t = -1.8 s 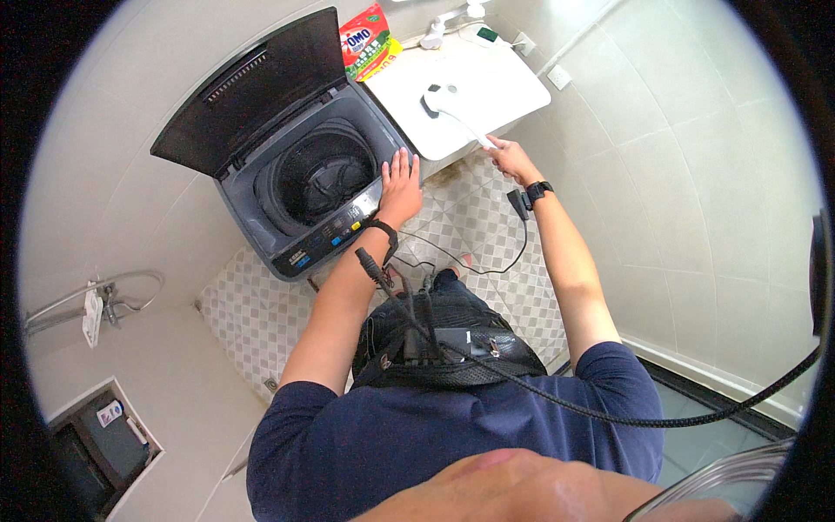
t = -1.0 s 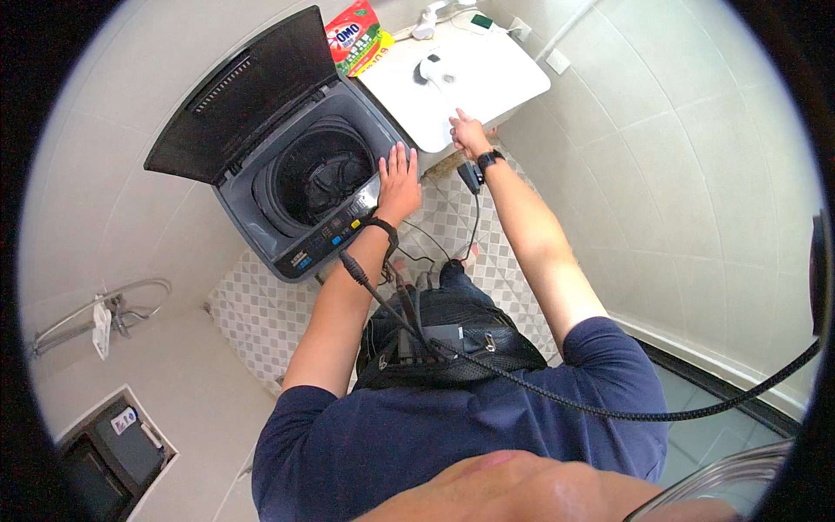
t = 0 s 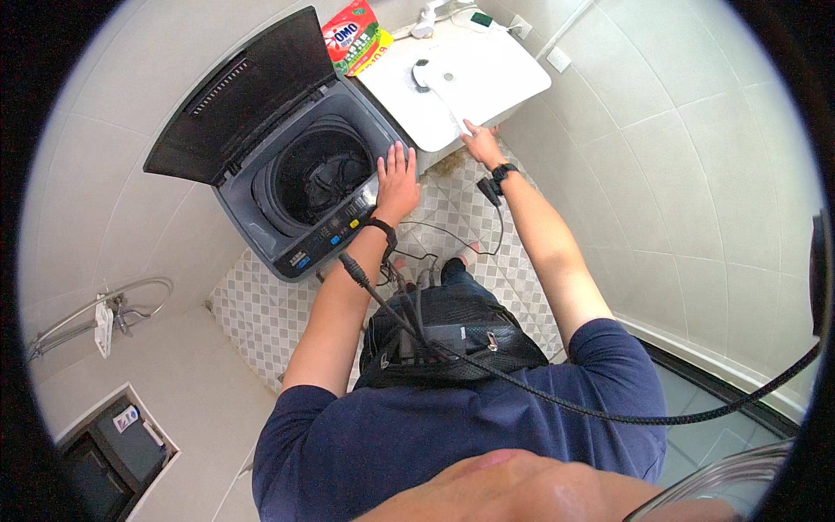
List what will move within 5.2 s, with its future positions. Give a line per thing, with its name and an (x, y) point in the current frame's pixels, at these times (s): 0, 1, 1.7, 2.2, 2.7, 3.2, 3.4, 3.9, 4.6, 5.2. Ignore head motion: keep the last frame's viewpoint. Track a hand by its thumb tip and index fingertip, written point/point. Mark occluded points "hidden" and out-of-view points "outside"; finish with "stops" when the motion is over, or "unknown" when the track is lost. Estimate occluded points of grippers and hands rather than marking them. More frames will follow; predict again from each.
white long-handled scrub brush with dark bristles: (444, 100) (467, 109) (465, 108) (471, 139) (455, 128) (454, 128) (463, 130) (471, 95) (489, 71) (488, 79)
right hand: (461, 132)/(464, 117) (500, 126)/(494, 112) (492, 134)/(491, 121) (518, 185)/(513, 166) (495, 168)/(491, 149) (483, 169)/(478, 151) (498, 176)/(494, 157) (492, 121)/(489, 108) (506, 97)/(507, 89) (489, 109)/(494, 101)

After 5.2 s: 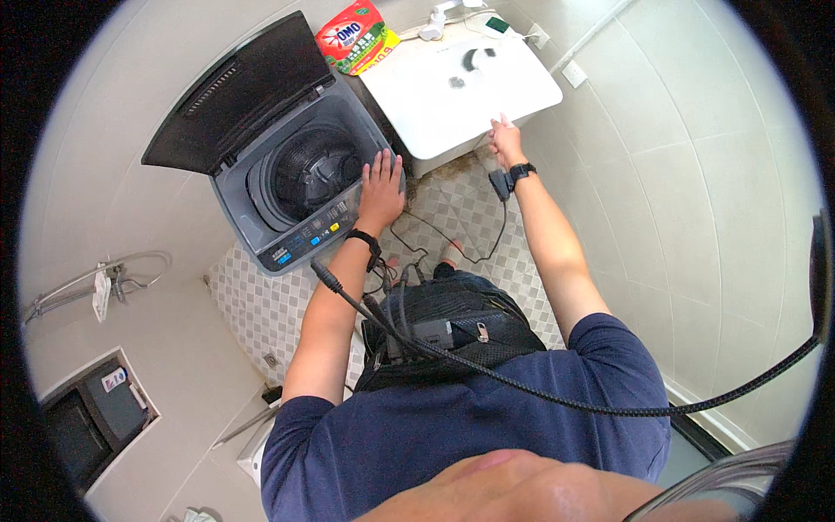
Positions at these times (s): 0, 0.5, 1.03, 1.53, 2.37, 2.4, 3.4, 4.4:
white long-handled scrub brush with dark bristles: (493, 89) (471, 88) (470, 87) (488, 102) (463, 107) (465, 108) (506, 72) (564, 86)
right hand: (489, 120)/(497, 112) (470, 117)/(477, 109) (467, 121)/(476, 111) (512, 131)/(510, 116) (491, 140)/(490, 124) (495, 140)/(493, 125) (524, 87)/(532, 101) (589, 125)/(587, 112)

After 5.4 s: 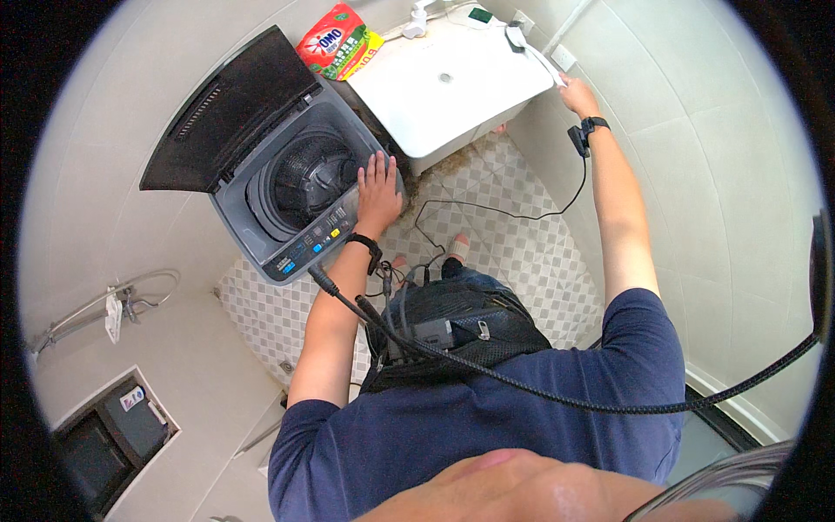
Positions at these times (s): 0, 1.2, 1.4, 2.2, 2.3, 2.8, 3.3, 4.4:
white long-handled scrub brush with dark bristles: (539, 56) (515, 70) (505, 72) (498, 87) (494, 84) (483, 97) (468, 85) (462, 100)
right hand: (560, 86)/(561, 74) (548, 101)/(535, 88) (532, 98)/(524, 87) (526, 113)/(524, 98) (517, 113)/(515, 97) (522, 119)/(515, 105) (486, 113)/(486, 97) (493, 126)/(491, 109)

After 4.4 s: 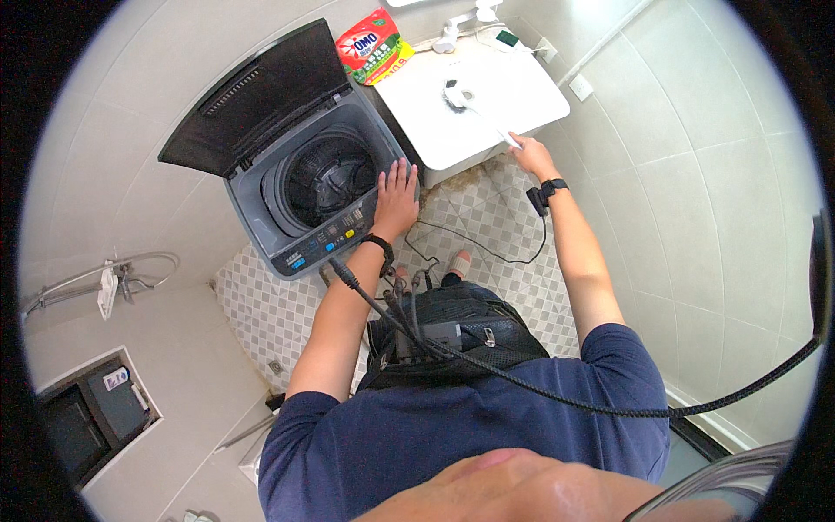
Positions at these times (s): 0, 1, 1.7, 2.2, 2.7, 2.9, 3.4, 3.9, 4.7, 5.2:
white long-handled scrub brush with dark bristles: (483, 119) (480, 113) (454, 123) (431, 115) (448, 143) (421, 122) (523, 157) (488, 183) (523, 144) (560, 132)
right hand: (511, 146)/(509, 131) (501, 144)/(504, 130) (503, 165)/(501, 146) (468, 150)/(465, 132) (486, 188)/(485, 169) (454, 166)/(454, 147) (542, 214)/(547, 195) (523, 241)/(524, 219) (552, 192)/(554, 171) (563, 170)/(569, 156)

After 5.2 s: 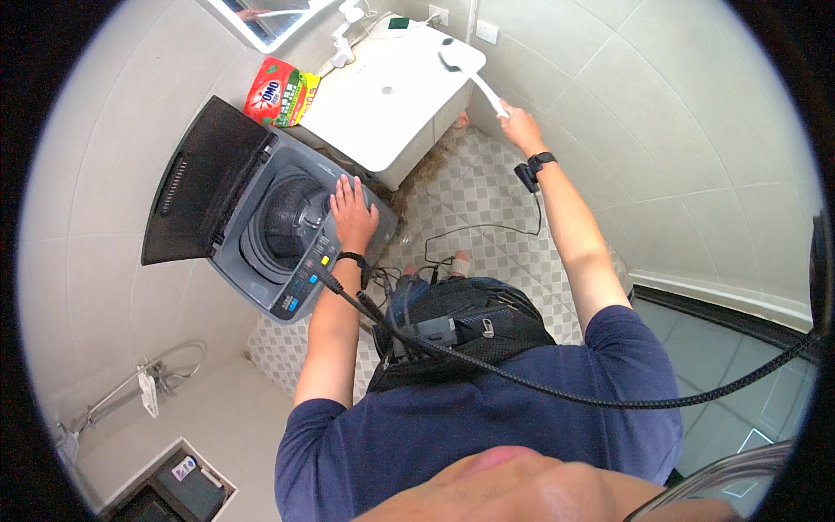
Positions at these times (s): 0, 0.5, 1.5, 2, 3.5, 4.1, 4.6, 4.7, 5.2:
white long-handled scrub brush with dark bristles: (479, 82) (412, 106) (370, 121) (365, 120) (386, 117) (416, 99) (388, 115) (392, 113) (415, 104)
right hand: (499, 116)/(499, 100) (440, 123)/(436, 114) (396, 146)/(398, 131) (399, 149)/(399, 131) (412, 129)/(411, 121) (433, 112)/(437, 114) (413, 132)/(409, 122) (414, 131)/(412, 123) (440, 115)/(436, 108)

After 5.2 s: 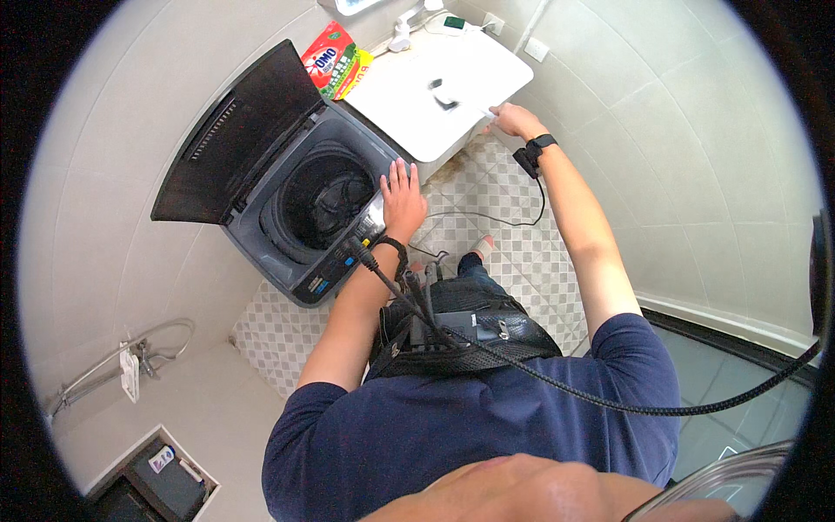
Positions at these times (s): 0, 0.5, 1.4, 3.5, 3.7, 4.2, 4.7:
white long-handled scrub brush with dark bristles: (471, 103) (419, 108) (441, 118) (406, 121) (424, 132) (403, 115) (442, 116)
right hand: (495, 118)/(489, 110) (443, 132)/(440, 120) (471, 154)/(470, 135) (448, 155)/(443, 140) (474, 167)/(469, 148) (444, 145)/(439, 131) (475, 135)/(471, 123)

